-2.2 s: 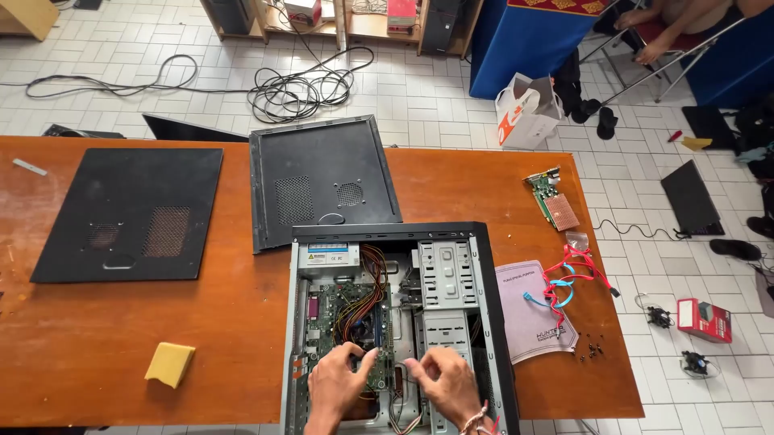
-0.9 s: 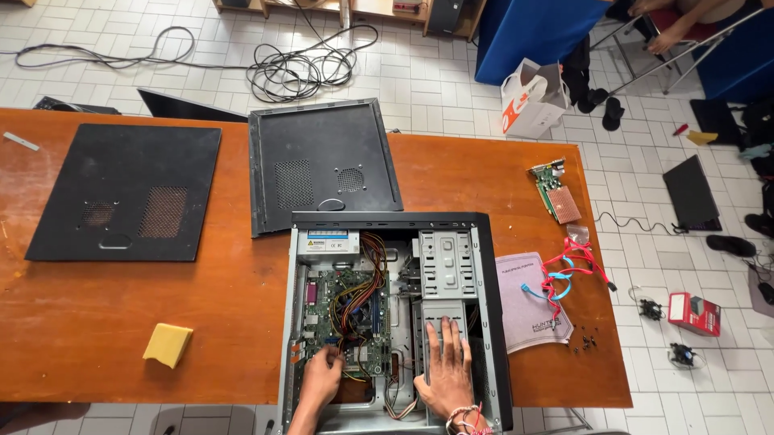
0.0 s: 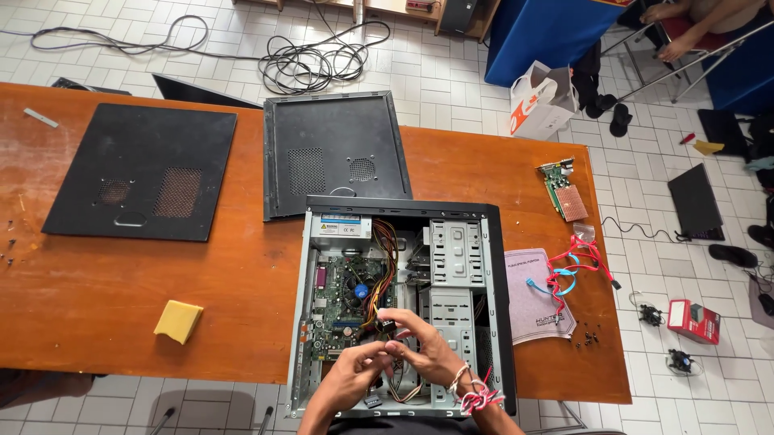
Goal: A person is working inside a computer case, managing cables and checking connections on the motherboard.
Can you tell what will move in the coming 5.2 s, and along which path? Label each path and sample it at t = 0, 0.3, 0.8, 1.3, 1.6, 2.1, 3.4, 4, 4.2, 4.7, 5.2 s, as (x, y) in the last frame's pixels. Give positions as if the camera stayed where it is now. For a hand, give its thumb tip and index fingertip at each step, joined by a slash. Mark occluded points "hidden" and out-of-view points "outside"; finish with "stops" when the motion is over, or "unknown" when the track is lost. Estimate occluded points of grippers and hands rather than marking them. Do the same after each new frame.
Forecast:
multicolored power supply cable bundle: (381, 288) (390, 292) (397, 285) (387, 276) (383, 280) (379, 284) (362, 277) (367, 284) (365, 285) (371, 279) (380, 267)
left hand: (388, 356)/(399, 360) (361, 338)/(375, 345) (392, 306)/(369, 276) (358, 306)/(357, 304) (366, 311)/(364, 310) (374, 343)/(365, 305) (340, 324)/(336, 309) (360, 331)/(360, 319) (359, 339)/(358, 320) (366, 329)/(372, 306) (368, 293)/(372, 284)
right hand: (388, 342)/(379, 319) (408, 332)/(401, 326) (440, 298)/(430, 297) (396, 255)/(403, 256) (392, 249)/(402, 251) (396, 242)/(394, 250) (383, 296)/(375, 286) (367, 343)/(364, 334) (368, 337)/(368, 350) (374, 320)/(376, 322) (378, 309)/(387, 281)

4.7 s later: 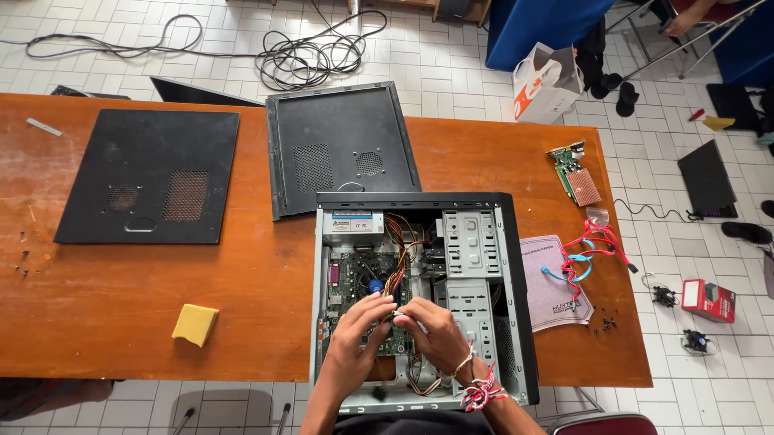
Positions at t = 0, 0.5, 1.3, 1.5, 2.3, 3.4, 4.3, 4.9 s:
multicolored power supply cable bundle: (394, 278) (400, 265) (393, 271) (391, 270) (401, 243) (380, 270) (388, 275) (395, 282)
left hand: (389, 328)/(395, 305) (392, 292)/(395, 283) (367, 294)/(366, 280) (359, 289)/(360, 275) (425, 246)/(401, 205) (366, 287)/(361, 270) (383, 305)/(367, 280) (398, 319)/(384, 284)
right hand: (398, 318)/(399, 320) (400, 306)/(406, 277) (402, 285)/(400, 216) (385, 258)/(383, 238) (392, 262)/(398, 255) (393, 291)/(396, 276) (398, 305)/(398, 299) (409, 354)/(398, 337)

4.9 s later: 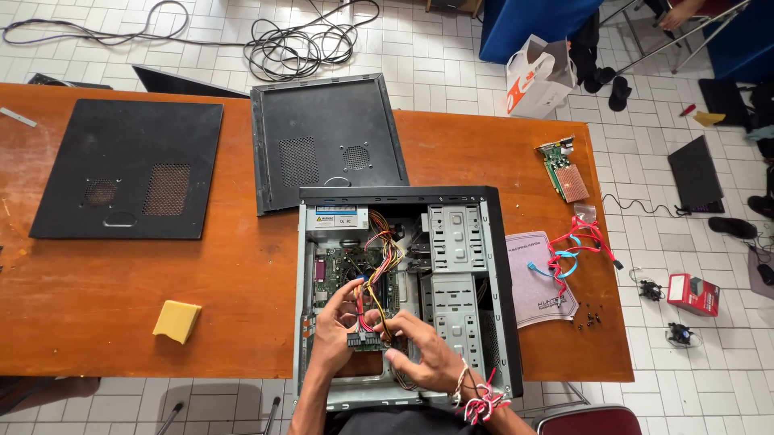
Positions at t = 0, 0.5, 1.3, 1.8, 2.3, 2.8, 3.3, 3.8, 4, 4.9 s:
multicolored power supply cable bundle: (375, 278) (372, 272) (378, 278) (374, 278) (401, 259) (419, 236) (375, 254) (368, 269) (390, 259) (386, 250)
left hand: (378, 315)/(365, 280) (336, 298)/(348, 295) (379, 333)/(359, 292) (365, 326)/(356, 320) (324, 334)/(325, 314) (323, 335)/(326, 323) (401, 361)/(411, 345) (381, 364)/(395, 361) (346, 285)/(352, 275) (358, 300)/(358, 301)
right hand: (387, 351)/(376, 333) (365, 364)/(368, 316) (374, 343)/(377, 322) (388, 331)/(382, 313) (436, 311)/(436, 299) (470, 254)/(467, 250) (368, 302)/(354, 275) (368, 330)/(361, 308) (401, 297)/(400, 289) (406, 259)/(405, 246)

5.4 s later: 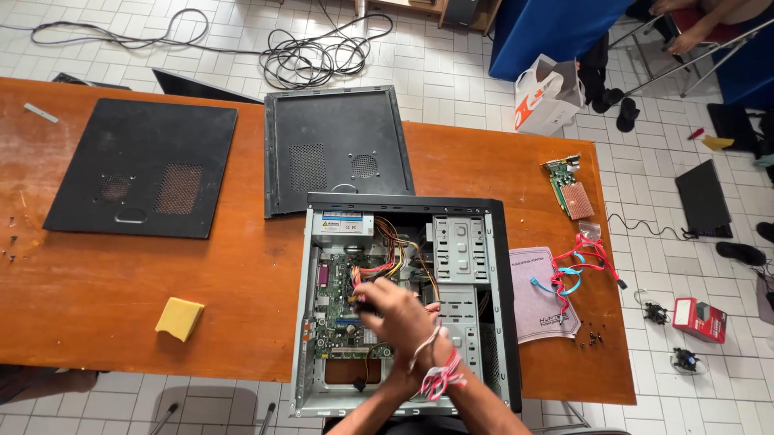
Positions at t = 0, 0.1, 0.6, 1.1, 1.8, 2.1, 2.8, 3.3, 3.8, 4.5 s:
multicolored power supply cable bundle: (375, 269) (373, 273) (379, 280) (378, 284) (383, 291) (392, 290) (380, 283) (379, 285) (380, 281) (366, 279)
left hand: (427, 364)/(432, 359) (415, 375)/(421, 366) (377, 304)/(370, 300) (367, 312)/(375, 323) (368, 328)/(367, 309) (333, 312)/(336, 299) (390, 338)/(391, 341) (359, 324)/(363, 311) (372, 319)/(376, 304) (346, 308)/(354, 315)
right hand: (359, 311)/(357, 294) (360, 324)/(354, 302) (362, 354)/(366, 334) (379, 356)/(386, 325) (388, 346)/(392, 339) (417, 340)/(417, 329) (368, 337)/(362, 326) (363, 343)/(370, 327) (403, 235)/(400, 226) (408, 227)/(404, 229)

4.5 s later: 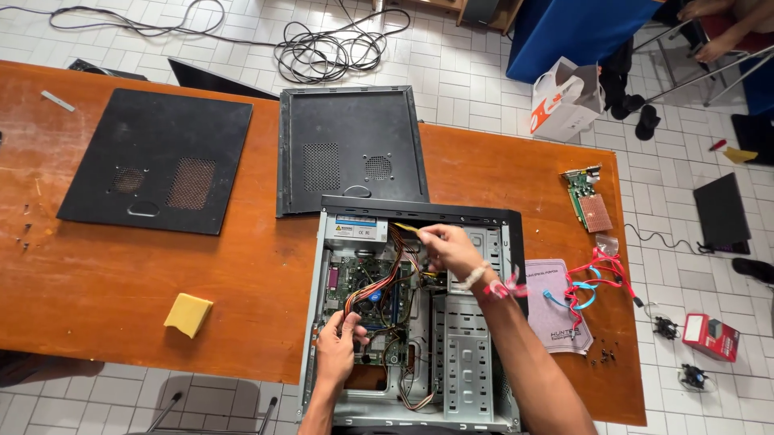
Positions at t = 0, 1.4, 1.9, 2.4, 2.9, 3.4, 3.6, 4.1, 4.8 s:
multicolored power supply cable bundle: (375, 285) (403, 259) (401, 276) (402, 279) (388, 292) (375, 287) (372, 287) (371, 287) (386, 289)
left hand: (353, 314)/(361, 321) (421, 352)/(427, 336) unknown
right hand: (420, 234)/(416, 235) (373, 296)/(380, 281) (338, 335)/(341, 329) (337, 335)/(349, 347) (407, 314)/(416, 283) (386, 308)/(413, 283) (399, 301)/(410, 282) (387, 286)/(412, 268) (408, 285)/(398, 290)

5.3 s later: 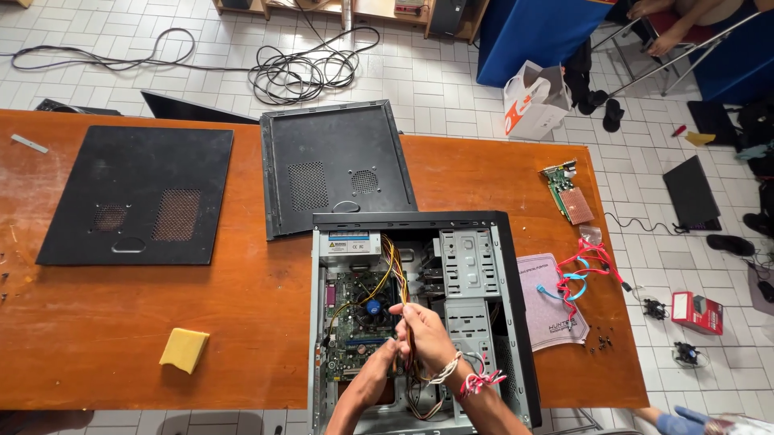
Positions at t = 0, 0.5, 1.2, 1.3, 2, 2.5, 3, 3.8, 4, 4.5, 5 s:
multicolored power supply cable bundle: (402, 290) (401, 289) (406, 288) (403, 285) (405, 273) (399, 281) (404, 280) (402, 282) (399, 283) (397, 280) (406, 273)
left hand: (390, 338)/(408, 362) (403, 341)/(432, 333) (381, 339)/(404, 354) (364, 339)/(385, 364) (414, 309)/(419, 325) (383, 333)/(381, 313) (405, 325)/(410, 319) (405, 308)/(400, 296) (405, 323)/(403, 331) (417, 364)/(413, 360) unknown
right hand: (404, 307)/(390, 313) (391, 330)/(397, 327) (428, 301)/(429, 289) (437, 295)/(438, 286) (413, 298)/(410, 293) (396, 320)/(397, 306) (406, 327)/(416, 296) (399, 323)/(406, 292) (399, 322)/(405, 291) (395, 321)/(401, 291) (398, 326)/(403, 287)

